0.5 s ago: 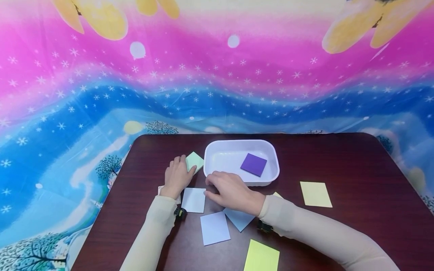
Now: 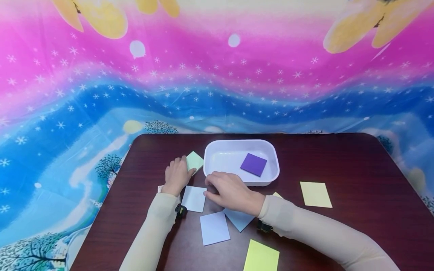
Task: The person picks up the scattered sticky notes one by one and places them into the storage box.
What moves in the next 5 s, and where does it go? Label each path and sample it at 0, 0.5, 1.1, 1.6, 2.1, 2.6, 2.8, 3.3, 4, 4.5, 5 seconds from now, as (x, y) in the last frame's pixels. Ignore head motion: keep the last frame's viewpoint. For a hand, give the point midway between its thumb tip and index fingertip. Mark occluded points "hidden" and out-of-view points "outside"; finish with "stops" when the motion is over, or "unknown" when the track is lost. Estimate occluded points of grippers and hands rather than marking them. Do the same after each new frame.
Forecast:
light green sticky note pad: (193, 162) (193, 162) (194, 162) (194, 162) (194, 162) (191, 162) (190, 163) (188, 165) (187, 168) stops

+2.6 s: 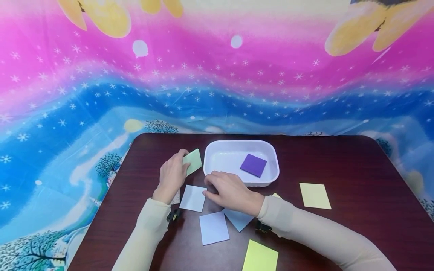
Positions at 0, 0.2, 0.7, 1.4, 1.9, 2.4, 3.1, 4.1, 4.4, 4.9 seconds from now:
light green sticky note pad: (192, 162) (191, 163) (189, 165) (188, 167) (188, 169) (190, 170) (195, 172) (202, 170) (204, 170) (209, 168)
left hand: (191, 159) (190, 160) (188, 163) (186, 165) (186, 167) (188, 169) (194, 170) (201, 169) (204, 168) (208, 166)
right hand: (207, 191) (207, 191) (207, 190) (209, 190) (210, 190) (212, 190) (217, 189) (222, 187) (226, 185) (228, 184)

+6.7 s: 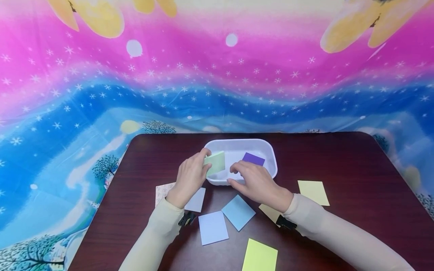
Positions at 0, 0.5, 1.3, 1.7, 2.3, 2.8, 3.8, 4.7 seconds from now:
light green sticky note pad: (214, 163) (216, 162) (222, 165) (226, 166) (228, 170) stops
left hand: (213, 160) (216, 159) (222, 161) (225, 163) (227, 166) stops

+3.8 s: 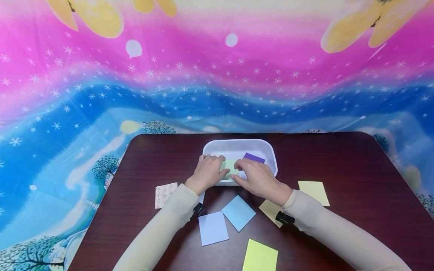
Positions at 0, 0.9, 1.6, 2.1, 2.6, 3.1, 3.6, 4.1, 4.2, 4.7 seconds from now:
left hand: (228, 165) (228, 166) (229, 164) (230, 166) (231, 170) (235, 174) (240, 179) (243, 183) (243, 183) (247, 187)
right hand: (235, 174) (237, 173) (239, 172) (240, 173) (242, 174) (245, 177) (251, 177) (257, 178) (259, 179) (266, 178)

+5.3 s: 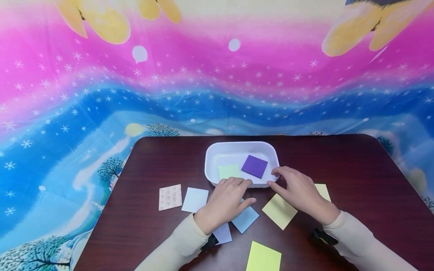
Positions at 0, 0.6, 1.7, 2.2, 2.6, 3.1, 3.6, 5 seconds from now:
pale yellow sticky note pad: (322, 191) (322, 191) (322, 191) (322, 191) (322, 191) (315, 193) (315, 193) (310, 190)
left hand: (256, 192) (261, 196) (269, 206) (270, 208) stops
right hand: (273, 180) (283, 180) (303, 181) (310, 185) (313, 193) (315, 195) (316, 194) (316, 183)

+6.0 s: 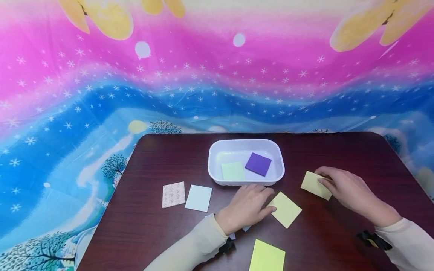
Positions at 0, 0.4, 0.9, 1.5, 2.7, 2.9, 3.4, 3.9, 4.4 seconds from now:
pale yellow sticky note pad: (317, 185) (316, 184) (313, 185) (310, 185) (306, 183) (304, 182) (300, 181) (295, 179) (292, 178)
left hand: (277, 202) (277, 199) (275, 196) (274, 193) (266, 185) (265, 184) (261, 182) (256, 180) (252, 178)
right hand: (320, 179) (319, 179) (315, 179) (313, 180) (309, 178) (307, 177) (302, 176) (298, 175) (294, 173)

